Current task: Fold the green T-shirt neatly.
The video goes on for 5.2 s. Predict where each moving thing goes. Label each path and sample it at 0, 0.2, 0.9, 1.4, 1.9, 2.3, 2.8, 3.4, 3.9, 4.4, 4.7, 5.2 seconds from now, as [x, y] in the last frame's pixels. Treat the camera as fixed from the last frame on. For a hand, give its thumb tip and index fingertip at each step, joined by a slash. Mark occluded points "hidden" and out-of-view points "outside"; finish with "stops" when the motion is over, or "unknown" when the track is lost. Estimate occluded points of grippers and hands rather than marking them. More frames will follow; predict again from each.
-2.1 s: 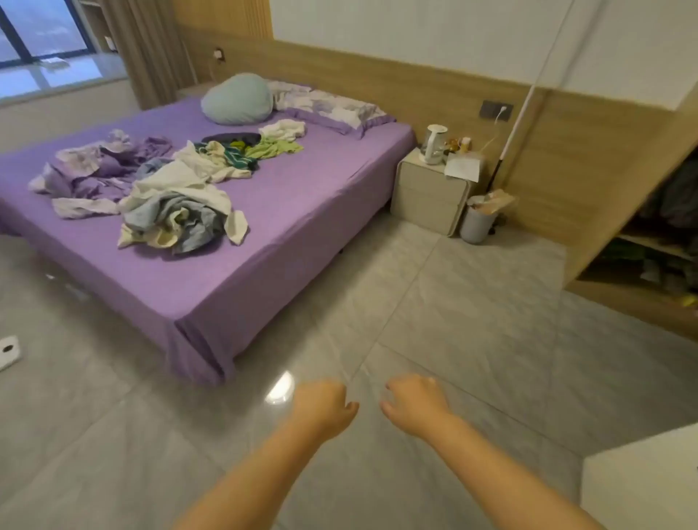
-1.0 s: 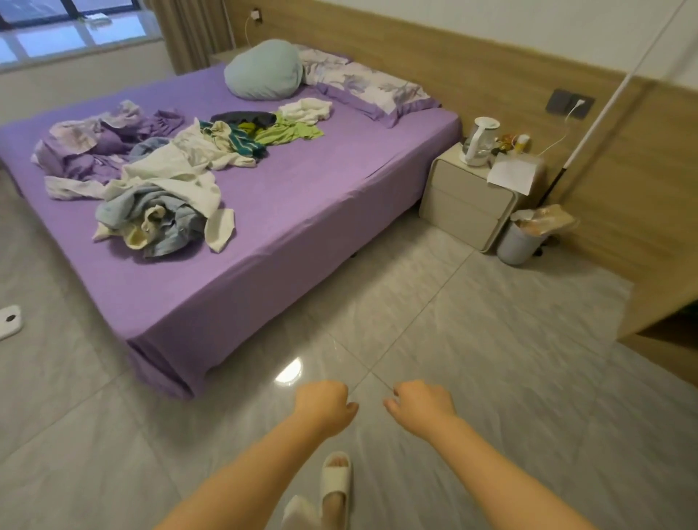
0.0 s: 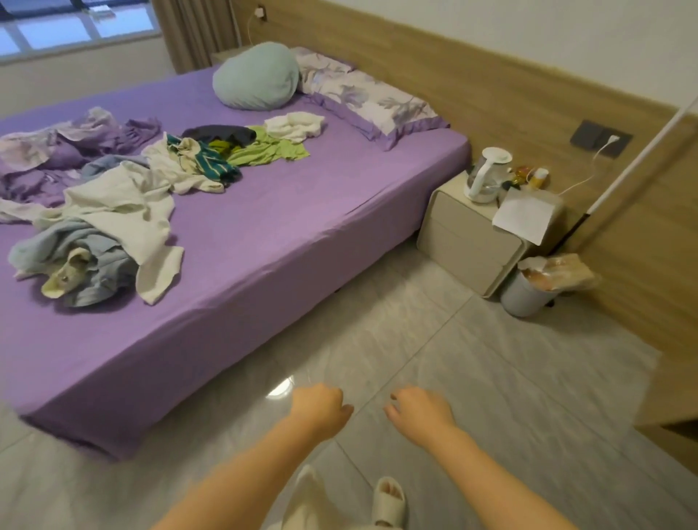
left hand: [351, 401]/[330, 407] [376, 384]/[355, 394] [360, 291]/[344, 303] [377, 250]/[364, 261] [398, 218]/[389, 230] [362, 196]/[355, 206] [343, 178]/[336, 187] [341, 154]/[334, 162] [303, 141]/[297, 150] [275, 143]/[270, 149] [277, 155]/[274, 161] [285, 144]/[280, 141]
right hand: [386, 397]/[395, 403] [416, 375]/[424, 384] [397, 283]/[403, 292] [405, 238]/[409, 246] [423, 205]/[419, 210] [389, 186]/[386, 191] [365, 164]/[368, 169] [356, 136]/[355, 142] [318, 131]/[318, 138] [290, 137]/[291, 141] [286, 154]/[283, 147] [281, 138]/[278, 135]

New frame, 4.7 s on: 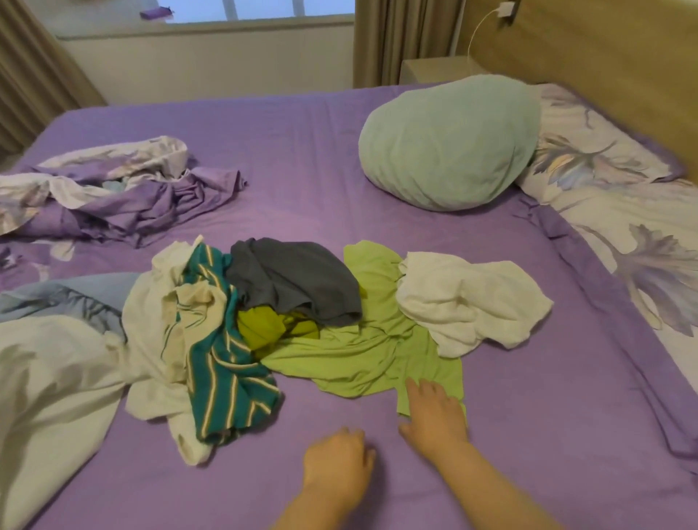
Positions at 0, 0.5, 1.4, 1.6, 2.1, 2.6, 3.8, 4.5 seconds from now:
light green T-shirt: [376, 339] [375, 357] [406, 403] [458, 419] outside outside outside outside
left hand: [371, 443]/[358, 437] [406, 439]/[398, 401] [433, 441]/[422, 463] unknown
right hand: [403, 415]/[409, 375] [402, 422]/[394, 422] [479, 394]/[483, 409] unknown

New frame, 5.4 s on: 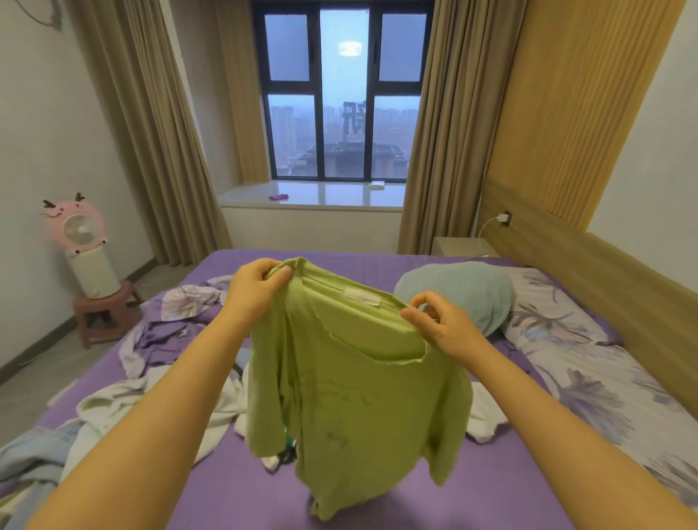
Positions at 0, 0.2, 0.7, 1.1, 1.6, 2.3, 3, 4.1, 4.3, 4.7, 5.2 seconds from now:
light green T-shirt: [358, 388] [359, 407] [318, 424] [339, 399] [377, 455] outside outside [392, 519] [392, 523] [381, 519] [380, 505]
left hand: [288, 267]/[290, 270] [266, 273]/[269, 274] [249, 284]/[254, 280] [250, 266]/[258, 265] [308, 283]/[315, 280] [322, 489]/[322, 491] outside [422, 431]/[424, 426] [424, 432]/[427, 421] [454, 484]/[461, 474] [484, 461]/[487, 460]
right hand: [400, 307]/[407, 311] [381, 363]/[381, 321] [385, 344]/[376, 339] [453, 293]/[447, 288] [470, 294]/[465, 297] outside outside [491, 487]/[510, 467] [501, 483]/[503, 479] [500, 496]/[519, 499] [513, 518]/[511, 501]

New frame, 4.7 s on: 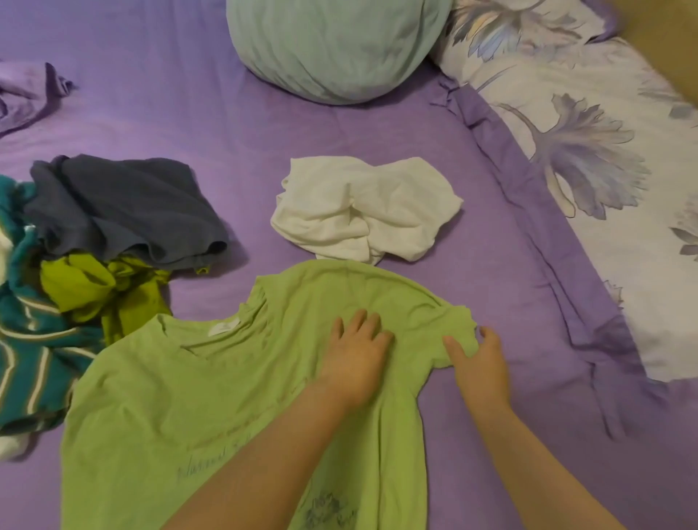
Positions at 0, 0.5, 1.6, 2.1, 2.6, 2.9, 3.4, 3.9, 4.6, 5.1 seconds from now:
light green T-shirt: [278, 410] [271, 397] [271, 408] [288, 418] [256, 448] [204, 371] [204, 371] [204, 371] [206, 416] [168, 428]
teal striped and cream garment: [27, 317] [27, 317] [27, 317] [27, 317] [27, 317] [8, 288] [34, 257] [7, 241] outside outside
left hand: [379, 345]/[389, 323] [424, 293]/[427, 287] [407, 339]/[405, 306] [208, 396]/[215, 356] [73, 421]/[51, 399] [71, 389]/[20, 341] [73, 330]/[48, 295] [71, 331]/[56, 318] [48, 412]/[49, 393] outside
right hand: [450, 339]/[476, 330] [471, 364]/[467, 339] [451, 321]/[453, 290] [269, 396]/[266, 357] [88, 374]/[81, 337] [43, 349]/[43, 273] [61, 317]/[91, 270] [70, 305]/[80, 262] [83, 330]/[92, 328] [25, 398]/[8, 370]

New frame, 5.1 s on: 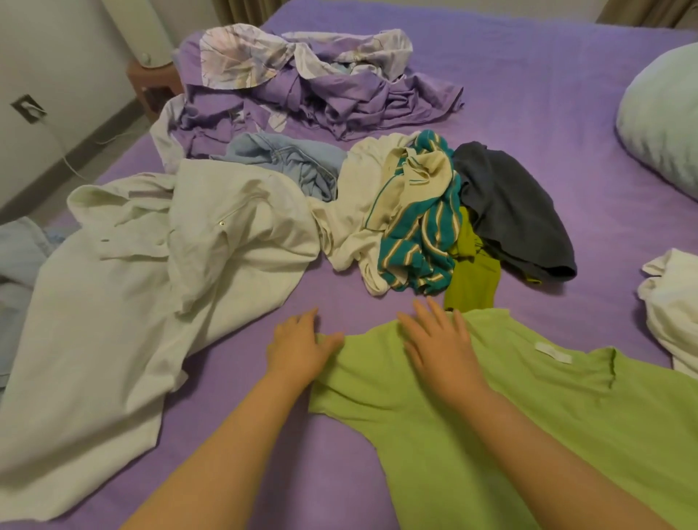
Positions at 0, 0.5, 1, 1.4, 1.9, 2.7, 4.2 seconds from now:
light green T-shirt: [513, 437] [491, 424] [538, 447] [537, 482] outside outside outside
left hand: [340, 334]/[315, 311] [316, 318]/[314, 317] [409, 394]/[400, 375] [442, 446]/[430, 403] outside outside/[367, 517] outside
right hand: [408, 333]/[399, 304] [418, 299]/[412, 291] [416, 384]/[427, 348] [571, 495]/[575, 440] outside outside outside

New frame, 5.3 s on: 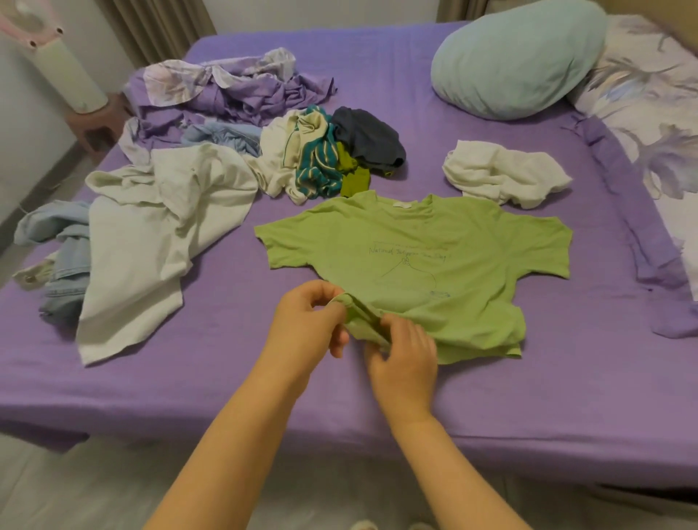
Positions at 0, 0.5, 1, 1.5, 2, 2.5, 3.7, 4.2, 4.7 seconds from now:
light green T-shirt: [414, 273] [412, 295] [413, 311] [424, 310] [422, 314] [419, 310] [432, 323] [426, 320] [420, 307]
left hand: [337, 312]/[346, 309] [334, 382]/[308, 400] [411, 392]/[411, 381] [483, 373]/[481, 348] [489, 340]/[488, 338] [456, 328]/[454, 337] [462, 415]/[472, 389] [488, 359]/[496, 341] [470, 302]/[471, 288]
right hand: [370, 341]/[381, 324] [404, 383]/[398, 378] [505, 375]/[501, 358] [518, 348]/[528, 356] [543, 398]/[537, 386] [498, 362]/[510, 334] [570, 449]/[586, 427] [548, 425]/[545, 414] [521, 322]/[528, 315]

